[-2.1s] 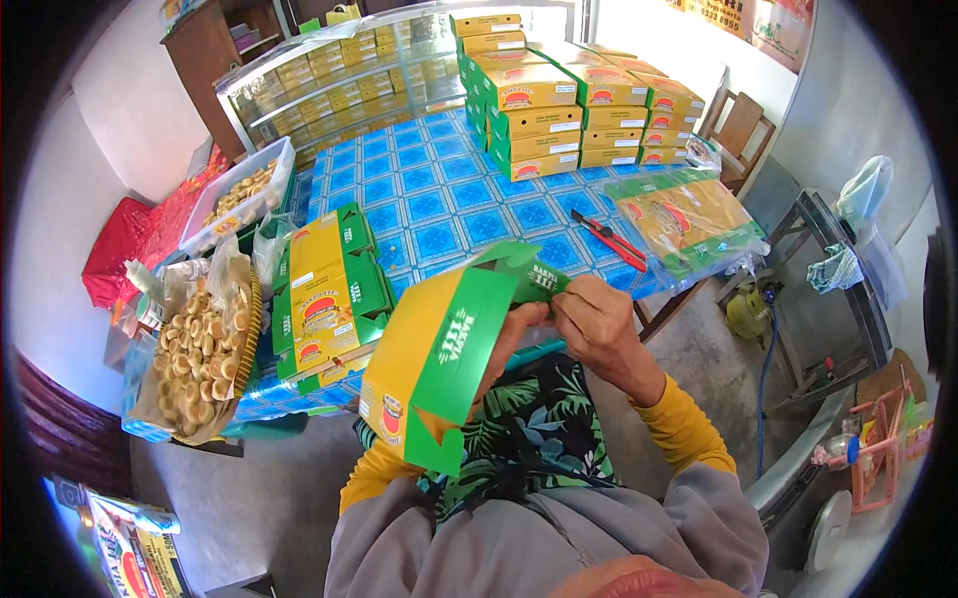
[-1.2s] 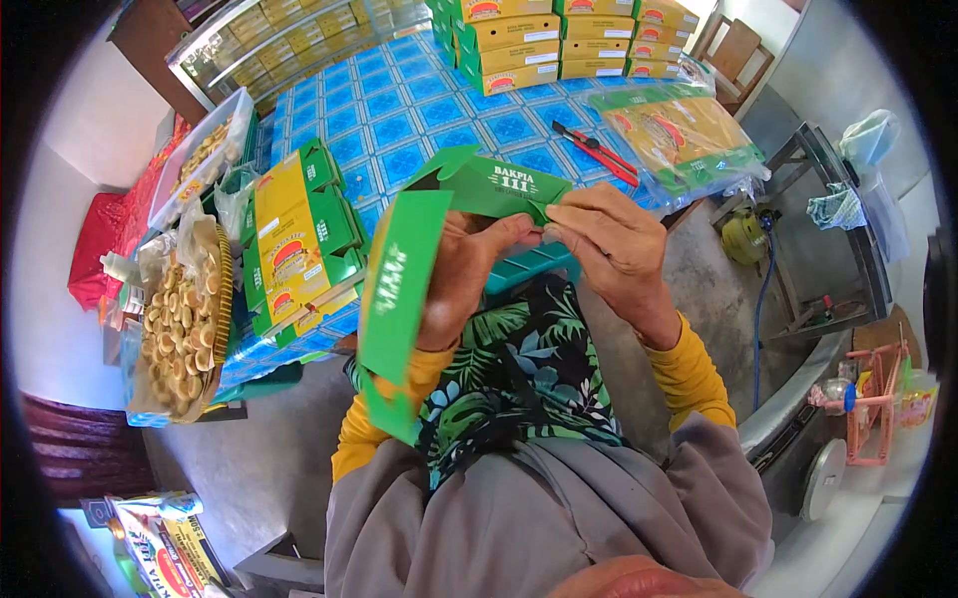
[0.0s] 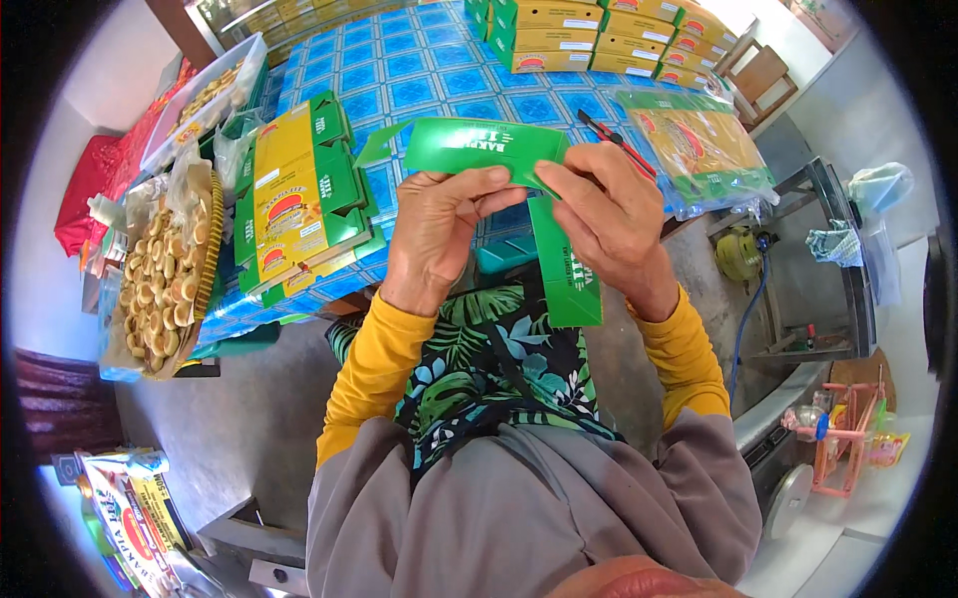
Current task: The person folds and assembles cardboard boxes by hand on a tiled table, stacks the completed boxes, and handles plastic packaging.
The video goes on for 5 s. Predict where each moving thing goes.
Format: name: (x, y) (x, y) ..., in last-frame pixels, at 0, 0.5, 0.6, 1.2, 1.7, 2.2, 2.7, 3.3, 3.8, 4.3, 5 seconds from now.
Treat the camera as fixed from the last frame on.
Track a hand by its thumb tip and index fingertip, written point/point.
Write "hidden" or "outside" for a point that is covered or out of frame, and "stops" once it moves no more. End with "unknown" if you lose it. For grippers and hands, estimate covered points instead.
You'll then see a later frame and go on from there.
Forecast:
green and yellow folding cardboard box: (494, 172) (510, 187) (512, 188) (510, 173) (514, 194) (515, 272) (513, 292) (531, 306) (537, 312) (541, 306) (554, 332)
left hand: (493, 167)/(493, 152) (549, 198)/(540, 166) (549, 198)/(540, 167) (527, 174)/(521, 151) (547, 173)/(556, 161) (533, 259)/(532, 256) (548, 262)/(558, 259) (572, 285)/(577, 285) (582, 288)/(589, 288) (580, 294)/(594, 296) (604, 325)/(615, 319)
right hand: (562, 193)/(555, 167) (577, 206)/(577, 174) (579, 210)/(575, 178) (563, 207)/(563, 176) (565, 191)/(575, 157) (579, 189)/(580, 164) (578, 251)/(582, 238) (599, 273)/(609, 260) (609, 283)/(618, 274) (611, 304)/(620, 299) (612, 318)/(612, 304)

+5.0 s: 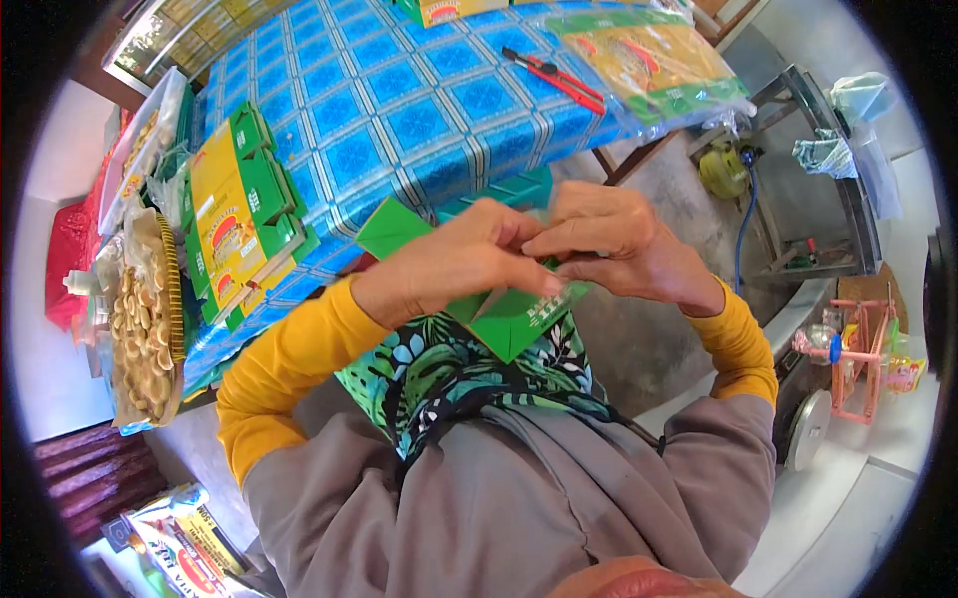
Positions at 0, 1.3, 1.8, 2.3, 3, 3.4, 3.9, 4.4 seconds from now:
green and yellow folding cardboard box: (497, 306) (502, 269) (531, 267) (509, 285) (501, 288) (504, 277) (515, 267) (549, 287)
left hand: (553, 290)/(568, 279) (547, 277)/(548, 275) (551, 286)/(553, 282) (560, 304)/(564, 302) (557, 306)/(561, 304) (557, 301)/(560, 297) (552, 294)/(558, 289) (525, 287)/(534, 277)
right hand: (564, 278)/(558, 264) (565, 319)/(561, 295) (591, 322)/(594, 301) (574, 315)/(578, 310) (571, 316)/(574, 315) (566, 308)/(574, 308) (571, 304)/(569, 291) (566, 258)/(563, 242)

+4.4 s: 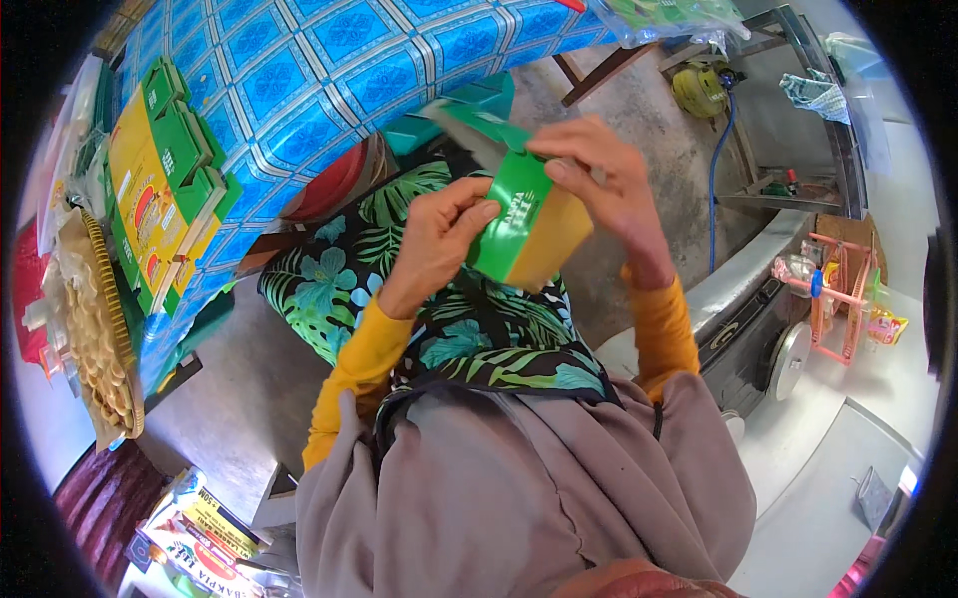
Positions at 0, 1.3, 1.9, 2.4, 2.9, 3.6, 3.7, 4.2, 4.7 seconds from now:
green and yellow folding cardboard box: (524, 206) (504, 218) (512, 240) (477, 229) (499, 242) (495, 253) (494, 253) (508, 243) (509, 226)
left hand: (494, 207)/(503, 195) (504, 235)/(512, 230) (496, 242)/(502, 229) (511, 193)/(510, 197) (518, 221)/(523, 223) (526, 236)/(533, 234) (529, 236)/(535, 236) (498, 315)/(514, 307) (450, 280)/(465, 279)
right hand: (544, 171)/(539, 152) (538, 224)/(522, 205) (535, 244)/(517, 224) (569, 178)/(570, 156) (570, 195)/(569, 181) (555, 243)/(552, 234) (553, 237)/(553, 224) (608, 227)/(598, 192) (569, 232)/(556, 188)

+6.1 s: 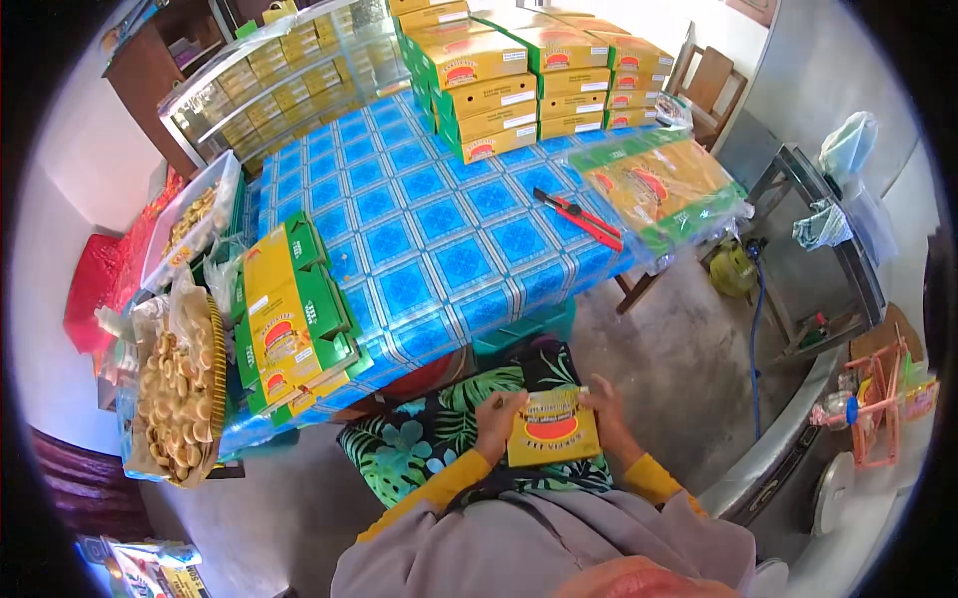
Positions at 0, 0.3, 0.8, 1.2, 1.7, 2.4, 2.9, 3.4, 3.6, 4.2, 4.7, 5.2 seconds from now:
green and yellow folding cardboard box: (551, 426) (549, 435) (531, 34) (473, 17) (454, 47) hidden hidden hidden hidden hidden hidden hidden
bundle of flat green and yellow box blanks: (659, 185) (659, 185) (659, 185) (659, 185) (659, 185) (648, 184) (637, 168) (463, 247) (470, 229) (392, 188) (386, 246) (361, 190)
clear plastic bag with red print: (662, 191) (662, 191) (662, 191) (662, 191) (662, 191) (648, 190) (639, 172) (463, 252) (468, 238) (394, 195) (389, 247) (354, 186)
red utility knife: (581, 218) (581, 218) (581, 218) (581, 218) (581, 218) (581, 218) (581, 218) (580, 221) (580, 222) (579, 226) (632, 178) (641, 200)
crumpled clear plastic scrap: hidden hidden hidden hidden hidden hidden (754, 206) (638, 210) (633, 192) (566, 177) (529, 172) (504, 178)
left hand: (523, 393)/(519, 394) (516, 418)/(508, 406) (356, 380)/(353, 358) (284, 401)/(256, 392) (277, 372)/(262, 366) (255, 314)/(230, 304) (419, 303)/(434, 294) (379, 312)/(376, 291) (355, 294)/(357, 276) (274, 251)/(275, 235) (255, 278)/(263, 279) (223, 74)/(230, 88)
right hand: (583, 391)/(582, 382) (583, 436)/(589, 400) (609, 35)/(604, 33) (512, 26)/(511, 4) (473, 197)/(465, 186) (693, 221)/(695, 225) (687, 199)/(693, 191) (572, 346)/(560, 338) (635, 230)/(629, 224) (595, 234)/(593, 216) (636, 190)/(635, 172) (477, 259)/(471, 225)

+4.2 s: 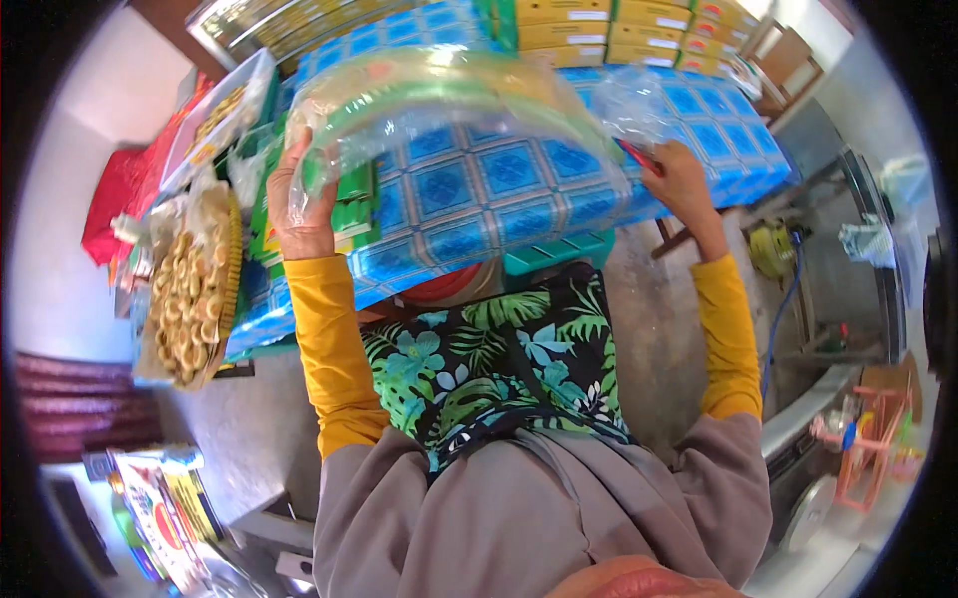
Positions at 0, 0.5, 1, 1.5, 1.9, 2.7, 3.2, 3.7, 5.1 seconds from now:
bundle of flat green and yellow box blanks: (442, 87) (426, 147) (407, 83) (420, 48) (386, 86) (443, 138) (490, 152) (491, 151) (556, 144)
clear plastic bag with red print: (442, 97) (429, 150) (399, 85) (411, 44) (374, 79) (435, 142) (470, 155) (485, 156) (445, 128)
red utility knife: (639, 157) (701, 124) (711, 147) stops
crumpled clear plastic scrap: (632, 105) (591, 93) (570, 89) (570, 89) (567, 90) (574, 179) (651, 133) (651, 115) hidden
left hand: (304, 141)/(307, 125) (282, 171)/(291, 173) outside outside (212, 80)/(223, 78) (294, 168)/(291, 177) (316, 131)/(306, 143) (353, 107)/(349, 120) (459, 216)/(464, 209)
right hand: (651, 171)/(652, 152) (699, 138)/(701, 120) (526, 170)/(524, 134) (563, 139)/(541, 101) (590, 119)/(554, 88) (607, 155)/(585, 133) (636, 202)/(640, 165) (605, 132)/(594, 143) (691, 203)/(680, 190)

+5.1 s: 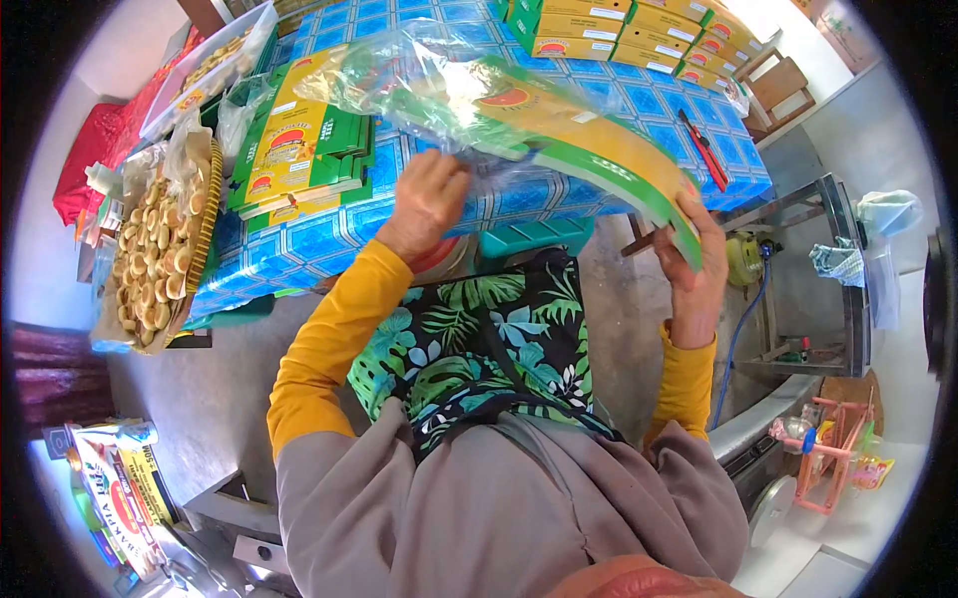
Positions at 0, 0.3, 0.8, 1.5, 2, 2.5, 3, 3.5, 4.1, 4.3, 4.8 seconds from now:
bundle of flat green and yellow box blanks: (561, 127) (622, 158) (709, 221) outside (359, 115) stops
clear plastic bag with red print: (442, 102) (485, 143) (352, 111) (105, 317) (210, 355) (493, 230) (548, 261) (592, 256) (587, 360) (581, 341) (565, 289)
crumpled clear plastic scrap: hidden (589, 246) (490, 239) (247, 356) (373, 367) (463, 370) (451, 345) (499, 310) (558, 266) stops
left hand: (457, 182)/(466, 175) (397, 145)/(407, 142) (234, 58)/(228, 61) unknown
right hand: (686, 198)/(675, 186) (747, 236)/(734, 220) (804, 316)/(811, 308) outside (367, 237)/(290, 269) (606, 227)/(590, 190) (659, 239)/(642, 227) (705, 247)/(683, 218) (662, 385)/(655, 374) (657, 328)/(655, 318) (606, 257)/(607, 252)

